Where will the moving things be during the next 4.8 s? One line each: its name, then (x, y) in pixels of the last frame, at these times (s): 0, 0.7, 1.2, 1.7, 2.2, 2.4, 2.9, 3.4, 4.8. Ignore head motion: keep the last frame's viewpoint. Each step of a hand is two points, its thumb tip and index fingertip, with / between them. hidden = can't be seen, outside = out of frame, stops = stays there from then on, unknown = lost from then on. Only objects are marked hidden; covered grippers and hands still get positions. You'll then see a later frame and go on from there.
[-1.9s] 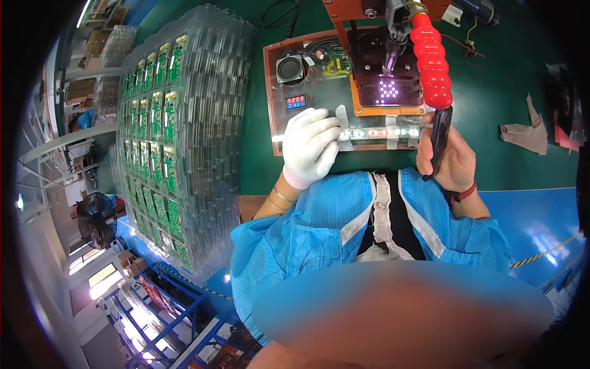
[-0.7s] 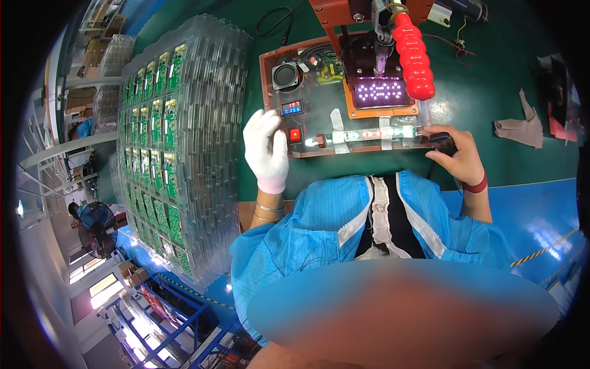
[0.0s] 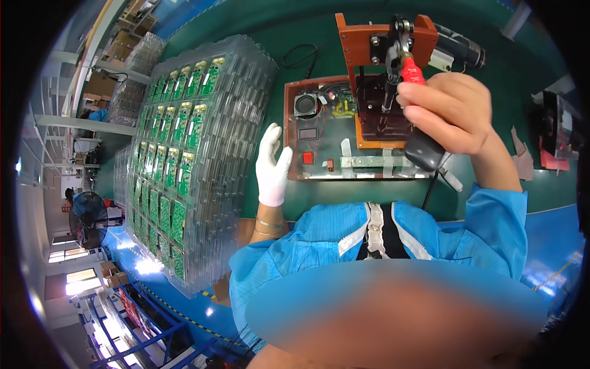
black handheld device: (425, 150) outside outside outside outside outside outside hidden hidden
red-handled toggle clamp lever: (412, 74) outside outside outside outside outside outside hidden hidden
green circuit board: (390, 131) (393, 133) (227, 97) (140, 96) hidden hidden hidden hidden hidden
green circuit board: hidden hidden hidden hidden hidden hidden (159, 50) (343, 129) (393, 135)
left hand: (292, 155)/(282, 130) (385, 159)/(387, 140) (356, 156)/(371, 149) (132, 110)/(132, 101) (145, 106)/(146, 100) (161, 86)/(158, 83) (158, 63)/(159, 55) (323, 139)/(335, 125) (377, 149)/(388, 133)
right hand: (408, 112)/(403, 93) outside outside outside outside outside outside outside unknown

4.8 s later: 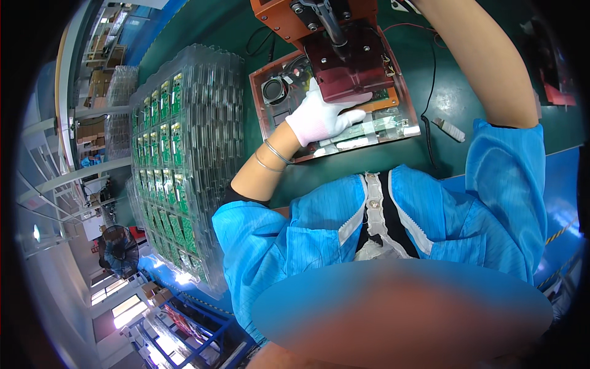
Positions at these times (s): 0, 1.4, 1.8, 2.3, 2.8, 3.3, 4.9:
black handheld device: hidden (458, 60) (438, 103) (437, 114) (436, 93) hidden (435, 96)
green circuit board: (371, 97) hidden hidden (358, 90) stops
white USB stick: (450, 130) (450, 130) (424, 107) hidden hidden hidden hidden
left hand: (358, 115)/(365, 95) (285, 135)/(278, 111) (287, 129)/(282, 105) (281, 134)/(277, 113) stops

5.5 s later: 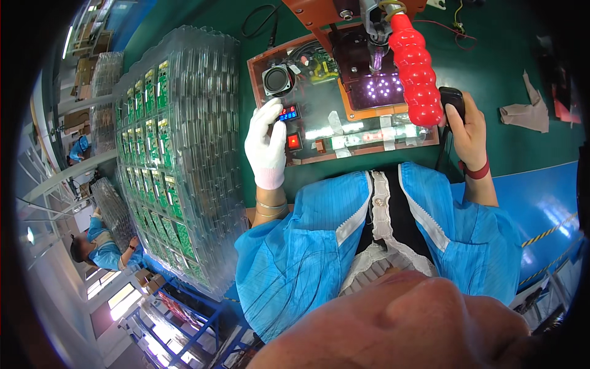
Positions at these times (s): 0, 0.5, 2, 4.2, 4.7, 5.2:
black handheld device: (452, 104) (451, 116) (462, 95) stops
right hand: (448, 108)/(441, 91) (447, 119)/(438, 103) (459, 106)/(454, 82) (457, 103)/(457, 75) stops

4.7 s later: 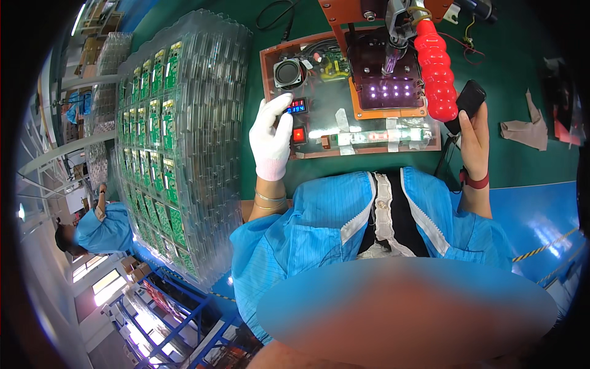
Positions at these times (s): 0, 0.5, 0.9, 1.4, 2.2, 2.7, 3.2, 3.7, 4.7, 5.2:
black handheld device: (467, 104) (468, 104) (466, 105) (461, 146) (400, 161) (403, 160) (403, 163) (422, 161) (418, 141) (415, 139)
white USB stick: hidden hidden hidden (441, 139) (465, 147) stops
right hand: (461, 112)/(463, 86) (463, 112)/(464, 85) (462, 112)/(463, 86) (445, 160)/(442, 124) (402, 169)/(396, 141) (402, 171)/(397, 142) (403, 171)/(399, 143) (415, 165)/(414, 140) (418, 154)/(413, 127) (416, 153)/(412, 127)

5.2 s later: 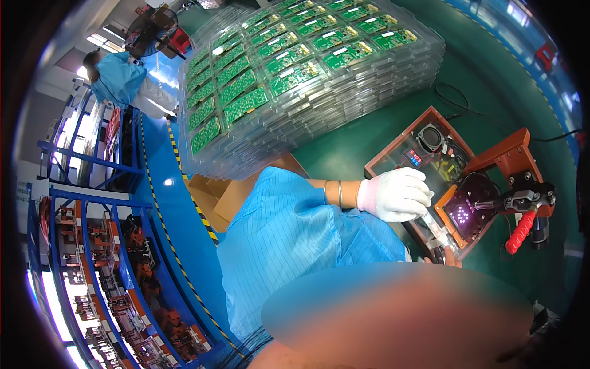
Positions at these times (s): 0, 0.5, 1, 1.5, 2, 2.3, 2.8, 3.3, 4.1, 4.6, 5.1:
black handheld device: (439, 255) (431, 265) (424, 261) (423, 259) (424, 259) (425, 259) (431, 262) (455, 267) (457, 272) (456, 272) (449, 268)
left hand: (417, 211)/(423, 212) (413, 213)/(422, 213) (405, 215)/(416, 213) (405, 211)/(415, 211) (405, 212)/(415, 211) (405, 213)/(414, 210) (407, 215)/(415, 211) (407, 217)/(413, 210) (405, 201)/(413, 196) stops
right hand: (427, 263)/(447, 246) (424, 264)/(443, 249) (419, 266)/(440, 250) (416, 266)/(439, 247) (418, 265)/(439, 247) (419, 264)/(439, 248) (423, 265)/(446, 250) (462, 268)/(456, 246) (473, 267)/(454, 263) (471, 267)/(454, 264) (460, 260)/(458, 240)

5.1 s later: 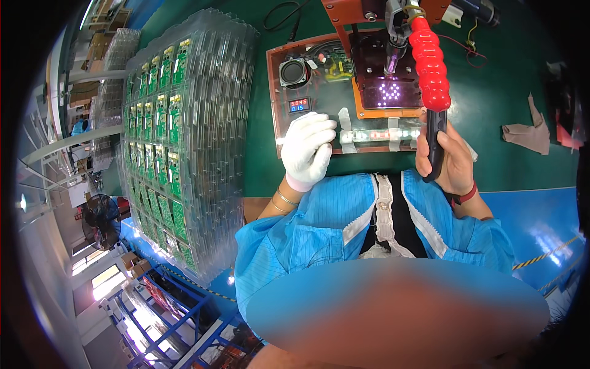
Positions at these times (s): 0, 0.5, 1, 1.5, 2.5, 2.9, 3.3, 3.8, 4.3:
black handheld device: (435, 143) (436, 142) (439, 139) (446, 137) (452, 132) (451, 145) (509, 99) hidden hidden
green circuit board: (389, 92) (389, 92) (389, 92) (389, 92) (389, 92) (389, 92) (389, 92) (389, 92) (399, 99)
right hand: (437, 126)/(415, 112) (439, 127)/(417, 106) (442, 125)/(418, 113) (455, 123)/(430, 114) (433, 142)/(437, 116) (439, 154)/(436, 130) (490, 93)/(497, 65) unknown

